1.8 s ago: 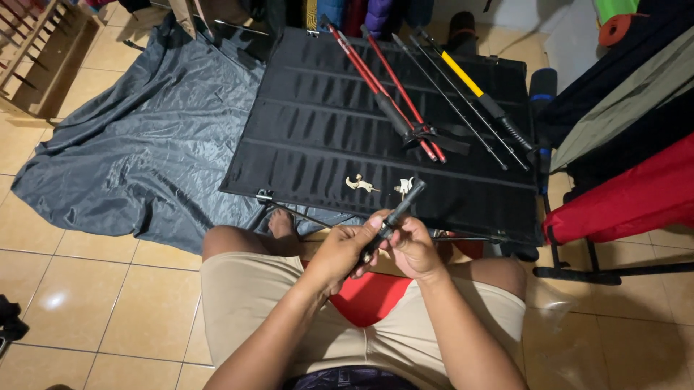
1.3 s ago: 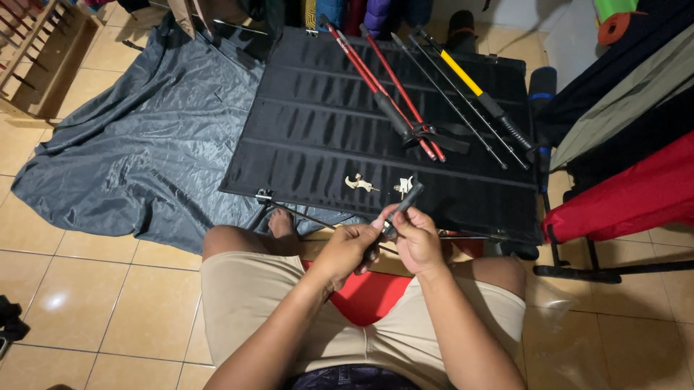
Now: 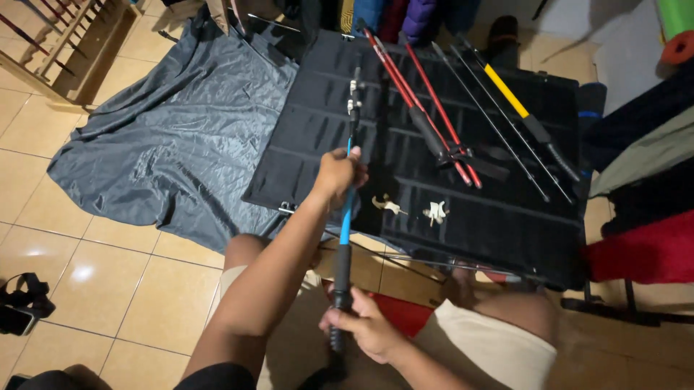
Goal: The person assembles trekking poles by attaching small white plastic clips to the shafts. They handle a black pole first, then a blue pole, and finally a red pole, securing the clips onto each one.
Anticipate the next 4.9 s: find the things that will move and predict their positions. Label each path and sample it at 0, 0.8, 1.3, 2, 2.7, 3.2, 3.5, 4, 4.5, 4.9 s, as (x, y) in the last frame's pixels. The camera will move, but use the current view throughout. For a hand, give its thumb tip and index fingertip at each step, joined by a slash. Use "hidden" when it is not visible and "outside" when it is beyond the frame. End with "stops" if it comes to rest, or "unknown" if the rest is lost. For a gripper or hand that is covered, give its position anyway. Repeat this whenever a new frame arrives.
blue and black trekking pole: (346, 217) (308, 130) (307, 128) (306, 133) stops
red pole section with black grip: (409, 100) (409, 100) (409, 100) (409, 100) (410, 99) (433, 83) (361, 143) (345, 281) (322, 313) (305, 317)
left hand: (356, 148)/(360, 156) (308, 167)/(303, 140) (313, 170)/(298, 144) (313, 185)/(293, 154) (306, 214)/(287, 185) (348, 184)/(337, 165) (389, 165)/(364, 142) (343, 308)/(340, 309) (371, 234)/(377, 243) (349, 235)/(357, 241)
right hand: (329, 314)/(328, 293) (367, 262)/(367, 241) (387, 240)/(387, 224) (400, 211)/(401, 201) (430, 158)/(445, 142) (437, 168)/(459, 157) (380, 238)/(399, 221) (384, 251)/(374, 234) (317, 300)/(317, 304) (394, 216)/(401, 207)

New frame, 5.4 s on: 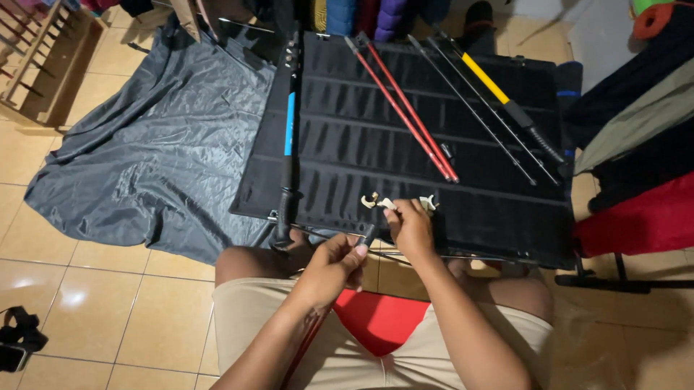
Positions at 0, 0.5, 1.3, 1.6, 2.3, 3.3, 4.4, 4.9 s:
red pole section with black grip: (317, 321) (323, 338) (365, 260) (365, 258) (370, 265) (354, 251) (328, 297) (321, 320)
small white plastic clip: (386, 204) (414, 198) (405, 223) (393, 233) (379, 243) (362, 235) (361, 224) (360, 229)
left hand: (365, 248)/(369, 248) (379, 266)/(374, 239) (385, 256)/(378, 250) (381, 254)/(373, 244) (376, 256)/(372, 232) (365, 235)/(366, 239) (359, 222)/(363, 225) (358, 225)/(361, 226)
right hand: (387, 210)/(393, 204) (411, 204)/(414, 199) (407, 236)/(408, 223) (395, 244)/(399, 232) (382, 250)/(375, 239) (381, 203)/(381, 189) (395, 199)/(398, 196) (382, 246)/(383, 236)

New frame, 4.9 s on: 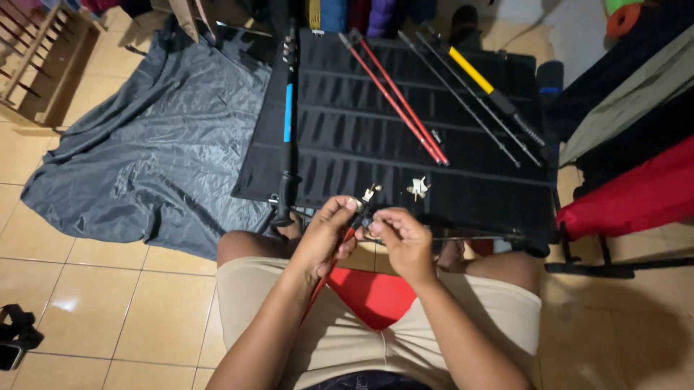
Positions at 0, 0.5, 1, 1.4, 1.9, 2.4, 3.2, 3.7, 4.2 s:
left hand: (353, 201)/(357, 203) (363, 211)/(364, 212) (364, 213)/(366, 215) (362, 211)/(363, 214) stops

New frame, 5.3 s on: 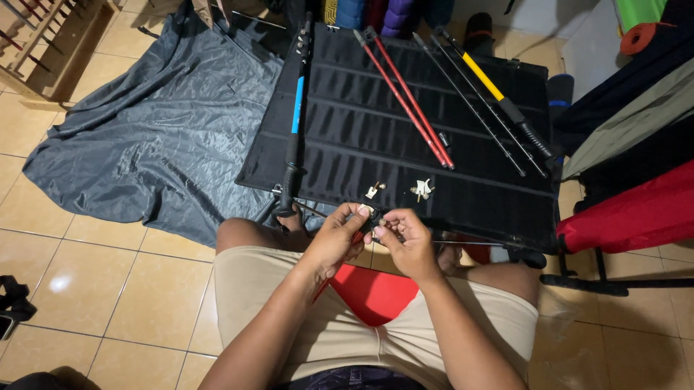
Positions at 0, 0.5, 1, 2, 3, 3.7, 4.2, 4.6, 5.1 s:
right hand: (377, 229)/(384, 216) (377, 229)/(387, 214) (376, 230)/(387, 214) (378, 226)/(385, 217) (376, 229)/(386, 215) (378, 227)/(385, 217) (377, 228)/(387, 214) (379, 226)/(384, 219) (388, 216)/(375, 228)

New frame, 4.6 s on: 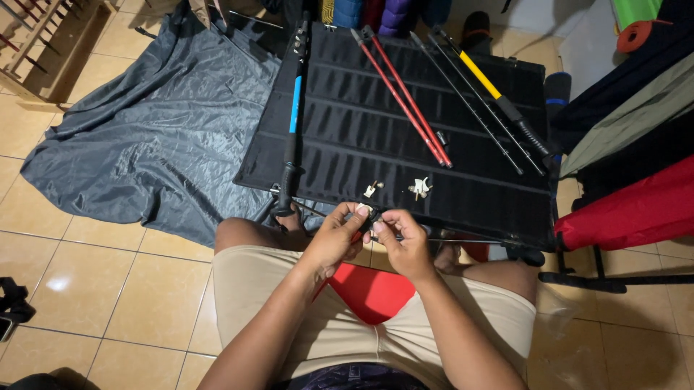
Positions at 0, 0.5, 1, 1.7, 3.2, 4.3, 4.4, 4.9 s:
red pole section with black collar: (409, 96) (409, 96) (409, 96) (409, 96) (409, 96) (458, 75) (473, 82) (480, 105)
small white plastic clip: (364, 208) (365, 208) (363, 208) (365, 209) (365, 211) (371, 217) (372, 218) (378, 223)
left hand: (365, 207)/(366, 213) (367, 208)/(368, 214) (366, 208)/(367, 214) (369, 210)/(369, 214) (369, 211)/(369, 215) (373, 216)/(374, 220) (375, 218)/(376, 222) (381, 223)/(381, 227)
right hand: (378, 224)/(383, 218) (386, 215)/(374, 227) (375, 227)/(382, 218) (385, 217)/(374, 230) (409, 187)/(408, 195) (439, 167)/(440, 159) (431, 181)/(435, 165) (399, 207)/(404, 193)

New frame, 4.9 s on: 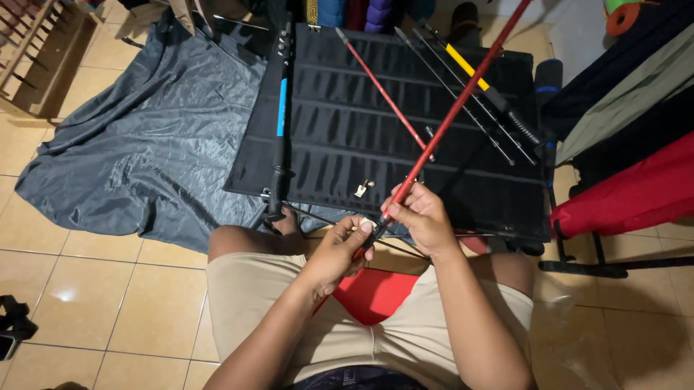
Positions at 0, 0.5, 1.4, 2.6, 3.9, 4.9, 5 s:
red pole section with black collar: (461, 100) (471, 107) (442, 136) (405, 196) (375, 215) (380, 221) (380, 222)
small white plastic clip: (368, 223) (368, 225) (362, 222) (366, 226) (352, 218) (363, 225) (363, 225)
right hand: (389, 206)/(393, 191) (385, 213)/(389, 200) (385, 215)/(377, 209) (424, 186)/(428, 161) (390, 215)/(391, 191) (390, 205)/(387, 199) (390, 205)/(387, 198)

